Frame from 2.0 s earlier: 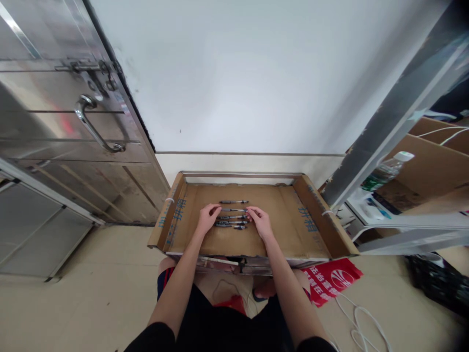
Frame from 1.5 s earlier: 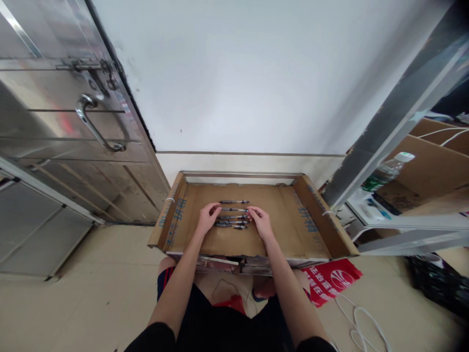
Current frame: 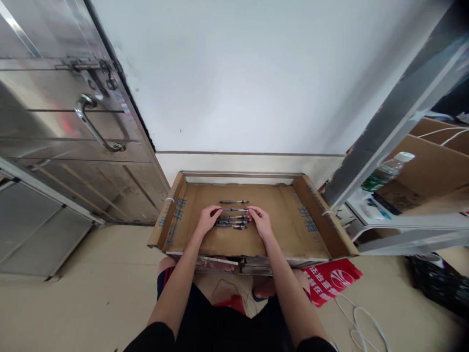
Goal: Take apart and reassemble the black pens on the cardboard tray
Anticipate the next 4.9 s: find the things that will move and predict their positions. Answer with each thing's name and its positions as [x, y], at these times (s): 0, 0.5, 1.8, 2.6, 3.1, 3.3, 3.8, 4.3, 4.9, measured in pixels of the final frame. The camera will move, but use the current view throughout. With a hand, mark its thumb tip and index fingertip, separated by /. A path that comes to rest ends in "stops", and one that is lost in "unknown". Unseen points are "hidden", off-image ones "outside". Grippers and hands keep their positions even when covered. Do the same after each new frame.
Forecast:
left hand: [221, 211]/[223, 210] [222, 211]/[223, 210] [222, 212]/[223, 211] [221, 211]/[222, 210] [220, 211]/[222, 211] [219, 211]/[222, 211] [218, 206]/[220, 205] [222, 203]/[223, 202] [222, 201]/[223, 200]
right hand: [250, 210]/[247, 208] [250, 210]/[247, 208] [252, 209]/[247, 208] [248, 210]/[245, 209] [246, 212]/[242, 210] [246, 212]/[241, 210] [251, 205]/[247, 202] [245, 203]/[243, 202] [243, 202]/[243, 201]

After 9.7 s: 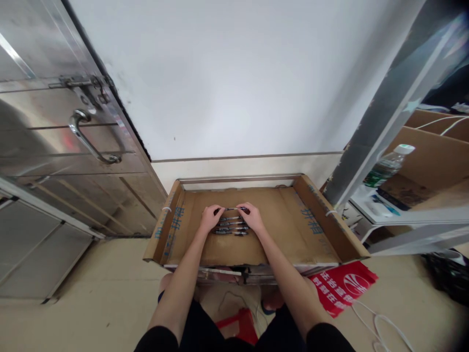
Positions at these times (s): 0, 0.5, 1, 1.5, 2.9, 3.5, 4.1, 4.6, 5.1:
black pen: [229, 208] [230, 208] [229, 206] [231, 206] [217, 207] stops
right hand: [239, 209]/[237, 208] [239, 208]/[237, 207] [238, 206]/[236, 205] [239, 207]/[236, 205] [247, 207]/[243, 206] [252, 207]/[248, 204] stops

